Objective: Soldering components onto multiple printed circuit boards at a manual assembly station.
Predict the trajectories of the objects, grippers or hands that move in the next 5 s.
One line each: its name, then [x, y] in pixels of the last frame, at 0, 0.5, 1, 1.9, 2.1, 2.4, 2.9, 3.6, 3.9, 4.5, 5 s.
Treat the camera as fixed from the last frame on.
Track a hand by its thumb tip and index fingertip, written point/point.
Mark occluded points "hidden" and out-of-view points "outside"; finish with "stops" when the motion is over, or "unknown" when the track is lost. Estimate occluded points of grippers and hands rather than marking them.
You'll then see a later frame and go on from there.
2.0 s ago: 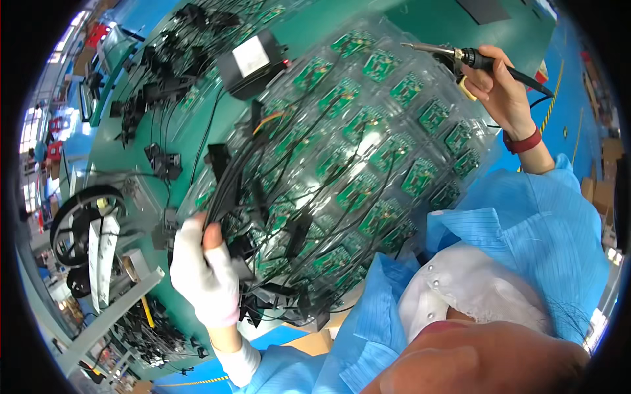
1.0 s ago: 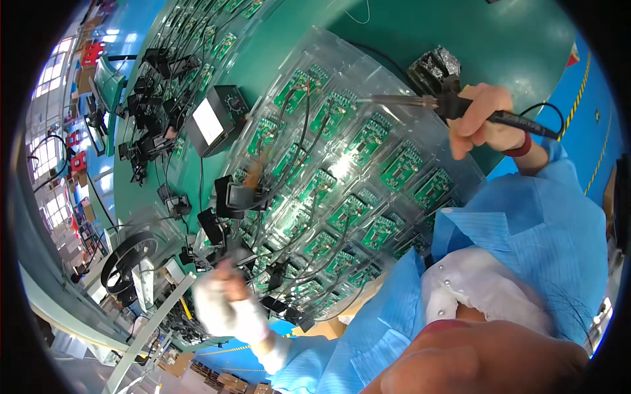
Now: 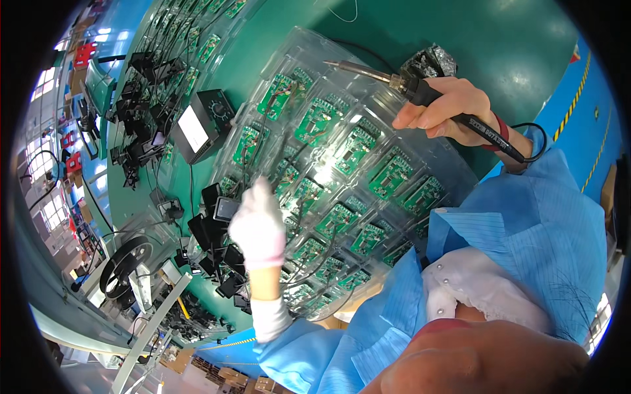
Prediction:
black soldering iron: [426, 94] [436, 95] [414, 101] [364, 95] [376, 80] [376, 72] [384, 70] [386, 78] [385, 73] [382, 78] [380, 83]
black module with cable: [228, 210] [323, 254] [329, 242] stops
black module with cable: hidden hidden [236, 256] [248, 215] [235, 199] [241, 196] [257, 190] [253, 193] stops
left hand: [264, 198]/[260, 184] [375, 257]/[373, 231] [224, 254]/[219, 238] [324, 150]/[318, 131] [328, 141]/[323, 128] [342, 139]/[337, 128] [337, 126]/[336, 120] [348, 131]/[347, 124] [341, 125]/[340, 118] [336, 131]/[339, 125] [339, 136]/[340, 127]
right hand: [433, 131]/[425, 122] [449, 137]/[438, 131] [410, 148]/[409, 135] [350, 133]/[349, 115] [356, 122]/[354, 93] [354, 119]/[350, 79] [356, 112]/[361, 78] [356, 120]/[355, 79] [354, 114]/[355, 73] [357, 122]/[360, 83] [353, 121]/[353, 89]

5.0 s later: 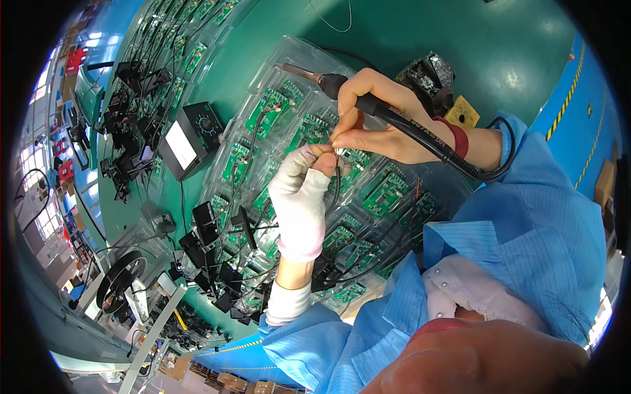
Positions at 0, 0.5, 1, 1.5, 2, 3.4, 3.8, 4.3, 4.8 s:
black soldering iron: [373, 104] [375, 112] [374, 106] [376, 104] [373, 128] [419, 75] [383, 50] [372, 57] [371, 61]
black module with cable: [244, 227] [246, 223] [247, 223] [246, 220] [241, 225] hidden [210, 215] [210, 219] [211, 223]
left hand: [329, 160]/[330, 151] [340, 164]/[337, 150] [338, 161]/[335, 152] [331, 154]/[330, 143] [313, 167]/[313, 160] [243, 222]/[239, 209] [310, 135]/[307, 132] [316, 142]/[310, 137] [317, 141]/[311, 137]
right hand: [344, 145]/[344, 113] [345, 147]/[347, 117] [345, 150]/[350, 110] [343, 143]/[353, 108] [354, 169]/[357, 142] [376, 101]/[368, 86] [349, 77]/[359, 66] [339, 87]/[353, 75] [340, 92]/[354, 78]

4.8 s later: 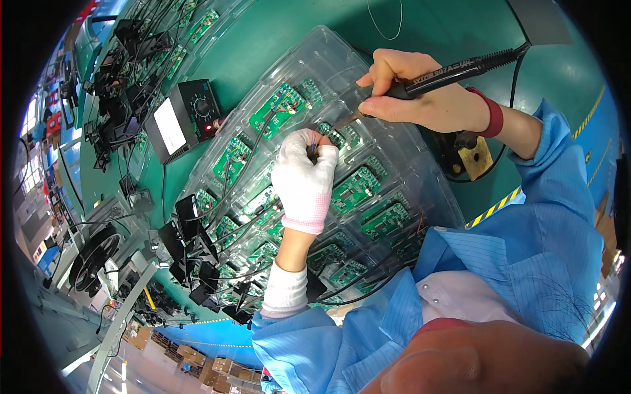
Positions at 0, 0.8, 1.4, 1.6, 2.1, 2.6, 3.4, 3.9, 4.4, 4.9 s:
right hand: [371, 109]/[392, 99] [374, 100]/[393, 93] [371, 94]/[390, 88] [371, 95]/[390, 89] [369, 104]/[388, 96] [369, 107]/[389, 98] [374, 98]/[392, 91] [374, 91]/[394, 88] [371, 97]/[391, 92] [369, 102]/[387, 96]

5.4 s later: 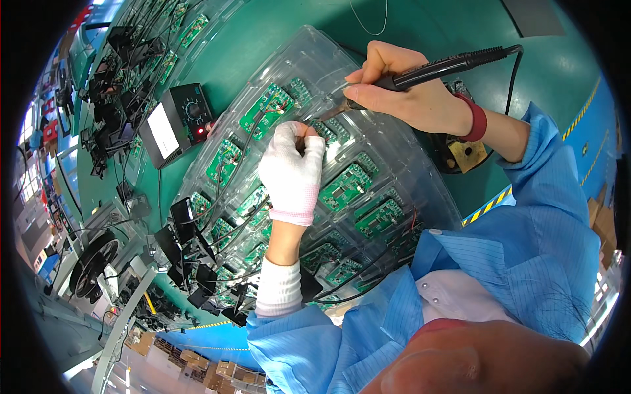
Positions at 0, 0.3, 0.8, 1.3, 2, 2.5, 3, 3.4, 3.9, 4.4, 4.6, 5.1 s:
black soldering iron: [406, 79] [422, 79] [450, 92] [455, 100] [451, 98] [450, 96] [448, 94] [447, 92] [438, 103] [428, 97] stops
left hand: [312, 140]/[306, 136] [312, 138]/[307, 134] [311, 151]/[310, 137] [314, 156]/[323, 141] [315, 157]/[317, 139] [324, 155]/[328, 146] [320, 151]/[319, 140] [332, 151]/[324, 143] [321, 143]/[314, 138] stops
right hand: [354, 99]/[372, 91] [372, 95]/[391, 90] [411, 89]/[418, 92] [415, 95]/[425, 102] [409, 94]/[416, 99] unknown

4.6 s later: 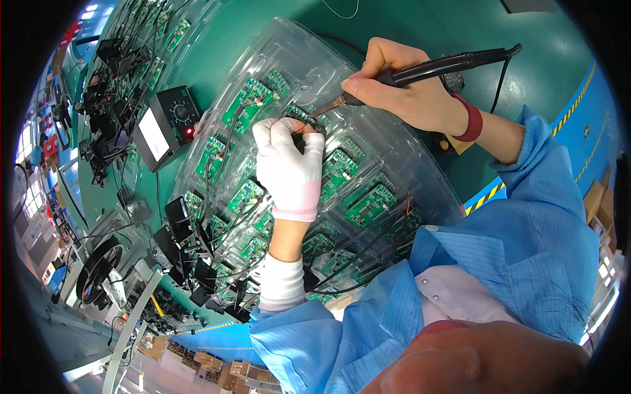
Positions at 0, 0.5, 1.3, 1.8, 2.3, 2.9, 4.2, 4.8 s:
black soldering iron: [404, 77] [402, 78] [403, 82] [403, 86] [415, 76] [419, 73] hidden [503, 112]
right hand: [350, 89]/[367, 88] [351, 90]/[367, 89] [351, 97]/[366, 91] [352, 96]/[368, 93] [366, 77]/[389, 81] [372, 74]/[396, 78] unknown

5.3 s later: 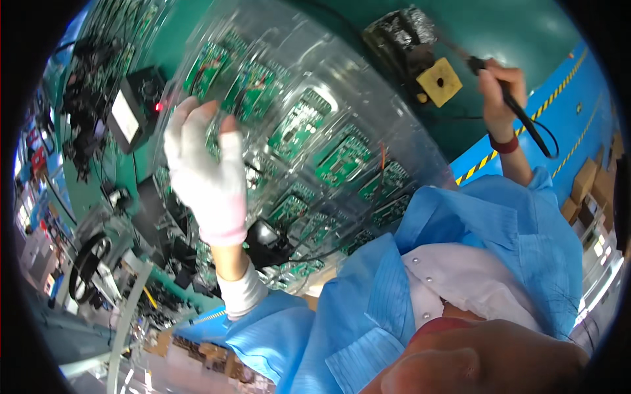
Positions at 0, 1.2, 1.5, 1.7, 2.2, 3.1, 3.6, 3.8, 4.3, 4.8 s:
black soldering iron: [488, 74] [397, 122] [404, 127] [419, 153] [357, 244] [396, 327] [398, 348] [388, 365] [388, 357] [380, 356]
black module with cable: hidden [170, 280] [182, 278] [178, 316] [237, 325] [298, 339] [309, 361] [303, 367] [300, 342] [299, 351]
left hand: [233, 131]/[224, 119] [212, 247]/[201, 228] [201, 241]/[194, 224] [198, 283]/[186, 271] [275, 310]/[272, 309] [334, 316]/[331, 305] [347, 326]/[340, 328] [336, 340]/[325, 336] [350, 327]/[348, 316] [329, 332]/[331, 327]
right hand: [474, 72]/[482, 68] [419, 197]/[391, 186] [420, 178]/[381, 170] [420, 206]/[386, 198] [351, 262]/[349, 283] [364, 321]/[372, 341] [359, 345]/[373, 359] [351, 359]/[361, 371] [352, 342]/[354, 356] [348, 347]/[354, 356]

